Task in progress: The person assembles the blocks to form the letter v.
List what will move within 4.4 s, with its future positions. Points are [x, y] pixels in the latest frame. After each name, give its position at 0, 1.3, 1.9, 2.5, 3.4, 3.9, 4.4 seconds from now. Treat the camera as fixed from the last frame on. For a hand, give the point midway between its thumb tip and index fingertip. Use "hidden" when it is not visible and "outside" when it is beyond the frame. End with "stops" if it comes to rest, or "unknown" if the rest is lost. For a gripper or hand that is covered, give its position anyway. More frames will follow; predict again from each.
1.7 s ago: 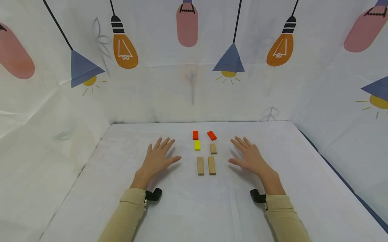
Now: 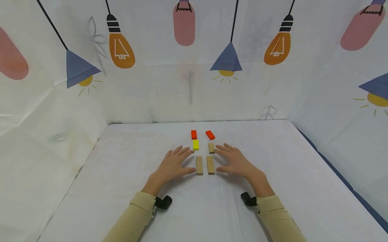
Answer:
left hand: [195, 162] [201, 168] [200, 169] [199, 171] stops
right hand: [216, 162] [211, 168] stops

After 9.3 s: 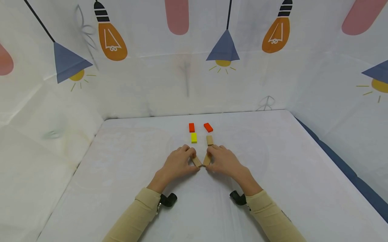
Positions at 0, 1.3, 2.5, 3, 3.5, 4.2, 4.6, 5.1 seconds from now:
right hand: [209, 164] [210, 156] [212, 152] [213, 152] [215, 148] [212, 144] stops

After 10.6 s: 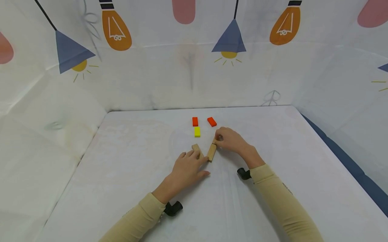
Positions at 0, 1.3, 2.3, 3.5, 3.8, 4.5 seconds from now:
right hand: [216, 143] [216, 142] [216, 129] [217, 125] [215, 124] [213, 125]

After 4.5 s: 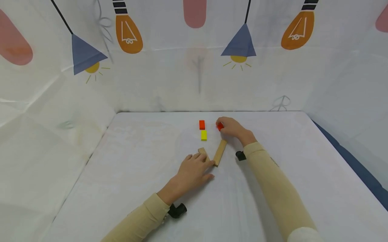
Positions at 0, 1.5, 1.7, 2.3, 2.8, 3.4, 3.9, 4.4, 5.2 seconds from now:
small red block: [221, 126] [226, 130] [226, 131] [226, 133] stops
right hand: [221, 128] [225, 133] [226, 133] [227, 135] stops

